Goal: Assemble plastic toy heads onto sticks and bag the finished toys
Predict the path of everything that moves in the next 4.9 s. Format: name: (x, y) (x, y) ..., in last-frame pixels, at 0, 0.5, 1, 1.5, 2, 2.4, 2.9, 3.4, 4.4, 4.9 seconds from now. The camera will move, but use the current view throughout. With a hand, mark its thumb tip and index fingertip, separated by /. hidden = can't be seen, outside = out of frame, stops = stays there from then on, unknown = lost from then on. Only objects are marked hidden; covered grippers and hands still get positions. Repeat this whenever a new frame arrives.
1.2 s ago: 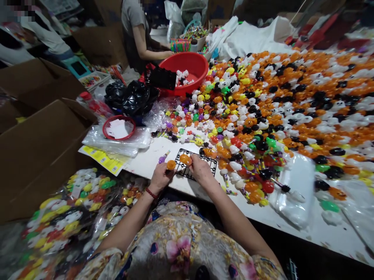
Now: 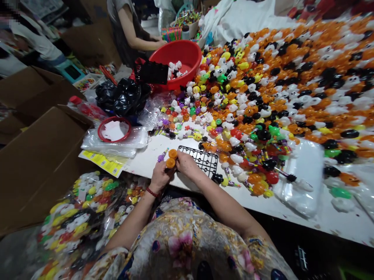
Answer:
black-headed stick toy: (217, 178) (217, 174) (217, 170) (179, 144) (176, 148) hidden hidden hidden (178, 148) (178, 148)
yellow-headed stick toy: hidden hidden hidden (197, 138) (197, 138) (197, 138) (196, 137) (180, 132) (180, 139) (181, 140)
left hand: (175, 167)/(173, 169) (174, 167)/(172, 169) (169, 171)/(169, 166) (171, 158)/(177, 148) (171, 160)/(174, 146) (177, 156)/(180, 142) (178, 151)/(182, 141) (176, 151)/(180, 138) (175, 149)/(175, 135) (177, 148)/(180, 135)
right hand: (177, 161)/(173, 160) (203, 172)/(199, 166) (222, 178)/(216, 173) (177, 153)/(177, 151) (179, 153)/(176, 152) (184, 150)/(182, 146) (206, 144)/(205, 139) (187, 141)/(187, 138) (183, 148)/(178, 145) (182, 148)/(179, 147)

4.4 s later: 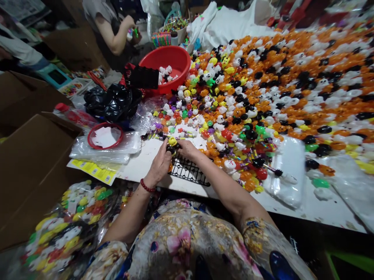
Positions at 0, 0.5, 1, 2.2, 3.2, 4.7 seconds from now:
left hand: (169, 152)/(168, 138) (170, 151)/(172, 138) (159, 174)/(161, 156) (175, 174)/(172, 178) (174, 174)/(172, 177) (178, 175)/(183, 167)
right hand: (176, 150)/(171, 148) (176, 150)/(173, 149) (195, 156)/(189, 150) (182, 175)/(182, 175) (226, 159)/(221, 156) (179, 162)/(176, 161)

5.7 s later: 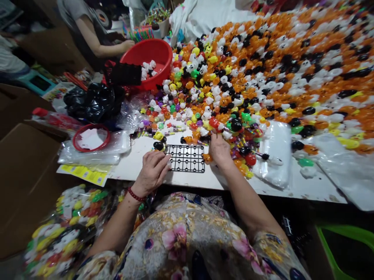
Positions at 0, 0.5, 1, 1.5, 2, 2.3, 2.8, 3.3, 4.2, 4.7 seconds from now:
white-headed toy with black collar: hidden (191, 138) (178, 146) (174, 146) (176, 151) (175, 153) (174, 153) (172, 154) (167, 155) (167, 155)
orange pumpkin stick toy: hidden hidden hidden hidden hidden hidden hidden (164, 130) (180, 128) (185, 138)
left hand: (166, 165)/(173, 155) (165, 165)/(173, 155) (165, 165)/(173, 156) (164, 166)/(171, 159) (163, 159)/(170, 158) (163, 154)/(166, 157) (162, 145)/(162, 150) (143, 131)/(141, 132) (159, 145)/(156, 144) (169, 159)/(175, 153)
right hand: (214, 141)/(211, 138) (189, 148)/(189, 145) (173, 159)/(174, 157) (169, 163)/(168, 160) stops

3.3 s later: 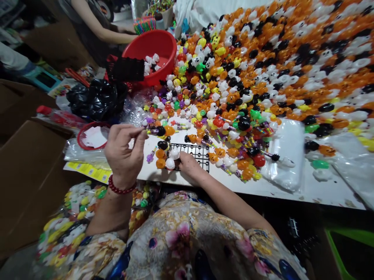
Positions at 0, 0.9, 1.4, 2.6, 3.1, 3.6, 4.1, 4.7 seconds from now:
orange pumpkin stick toy: (168, 131) (185, 128) (190, 137) hidden hidden hidden (172, 146) (172, 146)
orange toy with black collar: (193, 139) hidden hidden (194, 138) (178, 136) (177, 139) stops
left hand: (146, 132)/(145, 132) (163, 146)/(160, 144) (174, 159)/(179, 153) (174, 155)/(178, 140) (176, 156)/(179, 139) (177, 155)/(179, 137) (140, 153)/(148, 149) (146, 157)/(149, 152)

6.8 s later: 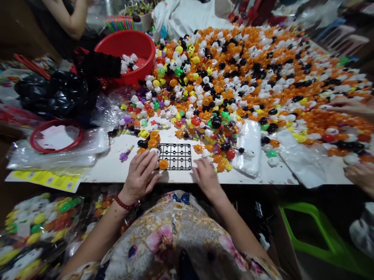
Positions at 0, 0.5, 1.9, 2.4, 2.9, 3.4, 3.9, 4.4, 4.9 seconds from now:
white ghost stick toy: (201, 154) (202, 154) (183, 140) (189, 129) (174, 141) (170, 139) (182, 138) (178, 145) (175, 148)
left hand: (159, 173)/(159, 158) (164, 172)/(170, 158) (159, 159)/(167, 148) (157, 154)/(165, 145) (166, 166)/(172, 153) (168, 161)/(171, 156) (167, 157)/(170, 154) (163, 156)/(167, 157) (164, 148)/(168, 151)
right hand: (192, 167)/(189, 163) (211, 165)/(208, 163) (196, 144)/(190, 138) (185, 143)/(184, 143) (168, 153)/(171, 157) (163, 153)/(165, 156) (172, 151)/(170, 154) (165, 157)/(165, 157) (166, 159)/(164, 157)

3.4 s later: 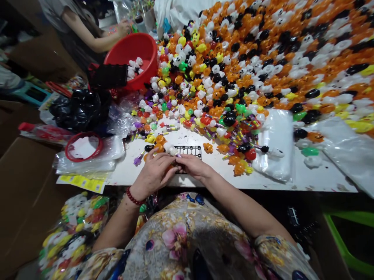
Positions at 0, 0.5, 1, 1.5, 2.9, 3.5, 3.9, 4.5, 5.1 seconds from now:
white ghost stick toy: (170, 149) (186, 144) (184, 151) (182, 153) (169, 157) hidden hidden hidden hidden
red-headed stick toy: (206, 120) (206, 120) (206, 120) (206, 120) (206, 120) (205, 120) (186, 131) (248, 124) (222, 147)
left hand: (175, 167)/(179, 161) (175, 163)/(178, 158) (170, 161)/(175, 162) (171, 154)/(177, 155) (167, 160)/(170, 159) (172, 165)/(177, 157) (169, 165)/(176, 156) (171, 165)/(176, 157) (173, 163)/(179, 156)
right hand: (171, 159)/(174, 161) (180, 155)/(179, 158) (175, 161)/(175, 160) (177, 162)/(175, 160) (175, 165)/(170, 164) (216, 130)/(212, 128) (199, 138)/(199, 139) (244, 140)/(238, 144) (236, 149)/(229, 144)

